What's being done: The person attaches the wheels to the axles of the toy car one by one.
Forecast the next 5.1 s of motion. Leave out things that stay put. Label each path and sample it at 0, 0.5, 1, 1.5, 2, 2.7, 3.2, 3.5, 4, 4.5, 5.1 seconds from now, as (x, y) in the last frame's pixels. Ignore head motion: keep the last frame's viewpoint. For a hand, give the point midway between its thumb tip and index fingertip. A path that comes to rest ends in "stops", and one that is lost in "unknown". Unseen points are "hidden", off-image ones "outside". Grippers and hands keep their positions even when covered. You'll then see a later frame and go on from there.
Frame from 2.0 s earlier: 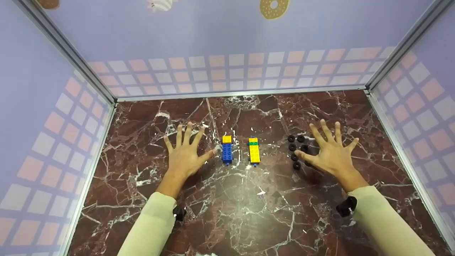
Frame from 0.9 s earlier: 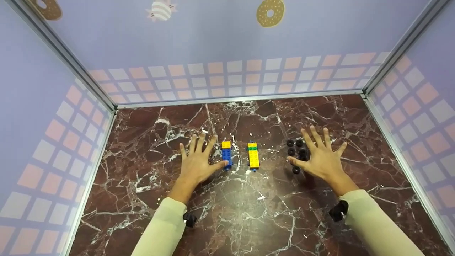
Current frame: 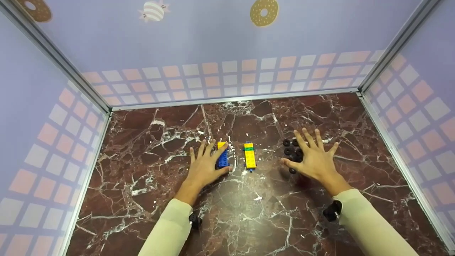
left hand: (227, 152) (228, 154) (228, 155) (228, 153) (227, 150) (227, 149) (223, 142) (223, 141) (217, 140) stops

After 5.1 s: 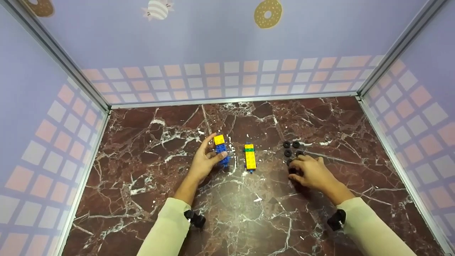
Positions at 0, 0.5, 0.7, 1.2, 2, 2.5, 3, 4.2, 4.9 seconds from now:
blue and yellow toy car body: (221, 150) (222, 151) (222, 152) (222, 152) (222, 153) (224, 153) (225, 154) (230, 155) (231, 156)
small black toy wheel: (293, 171) (293, 171) (292, 171) (287, 164) (276, 158) (267, 154) (261, 151) (242, 147) (239, 146)
left hand: (219, 140) (220, 142) (220, 142) (219, 143) (219, 145) (220, 145) (221, 145) (226, 147) (227, 147)
right hand: (287, 169) (287, 170) (287, 169) (282, 162) (272, 156) (264, 152) (256, 148) (238, 144) (237, 144)

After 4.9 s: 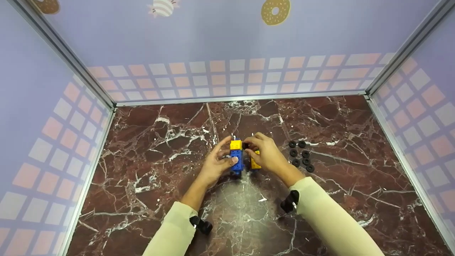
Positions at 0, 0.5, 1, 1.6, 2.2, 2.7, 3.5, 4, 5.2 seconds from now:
right hand: (242, 144) (241, 144) (240, 143) (240, 142) (239, 141) (240, 142) (248, 143) (260, 147) (285, 155)

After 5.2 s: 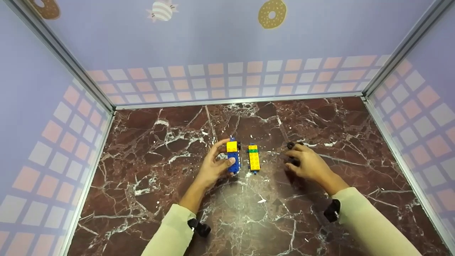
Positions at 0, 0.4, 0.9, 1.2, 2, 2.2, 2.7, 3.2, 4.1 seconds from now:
small black toy wheel: (308, 169) (308, 169) (308, 169) (308, 169) (309, 167) (306, 165) (296, 159) (283, 158) (266, 160)
right hand: (283, 156) (290, 160) (300, 165) (302, 167) (304, 165) (301, 163) (291, 157) (280, 156) (262, 158)

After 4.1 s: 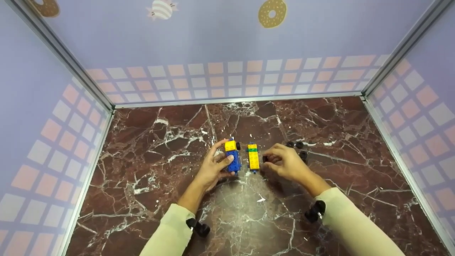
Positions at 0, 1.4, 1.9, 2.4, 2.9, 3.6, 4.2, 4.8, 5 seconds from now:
small black toy wheel: (265, 159) (247, 163) stops
right hand: (261, 157) (244, 161) (245, 162) (244, 162) (244, 163) (242, 162) (244, 162) (246, 146) (246, 141)

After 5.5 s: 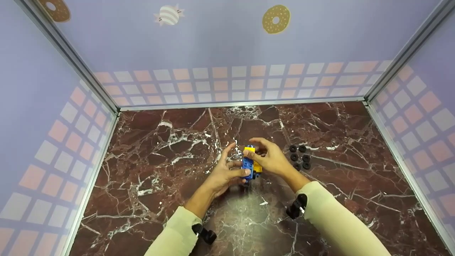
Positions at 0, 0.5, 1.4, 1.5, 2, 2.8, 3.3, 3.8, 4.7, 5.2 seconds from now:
blue and yellow toy car body: (248, 162) (249, 162) (246, 159) (246, 161) (242, 163) stops
left hand: (239, 154) (238, 152) (229, 145) (229, 144) (228, 142) (229, 142) (231, 143) (235, 147) (239, 153) (239, 153)
right hand: (244, 144) (246, 145) (246, 156) (245, 159) (242, 164) (239, 170) (239, 169) (240, 165) stops

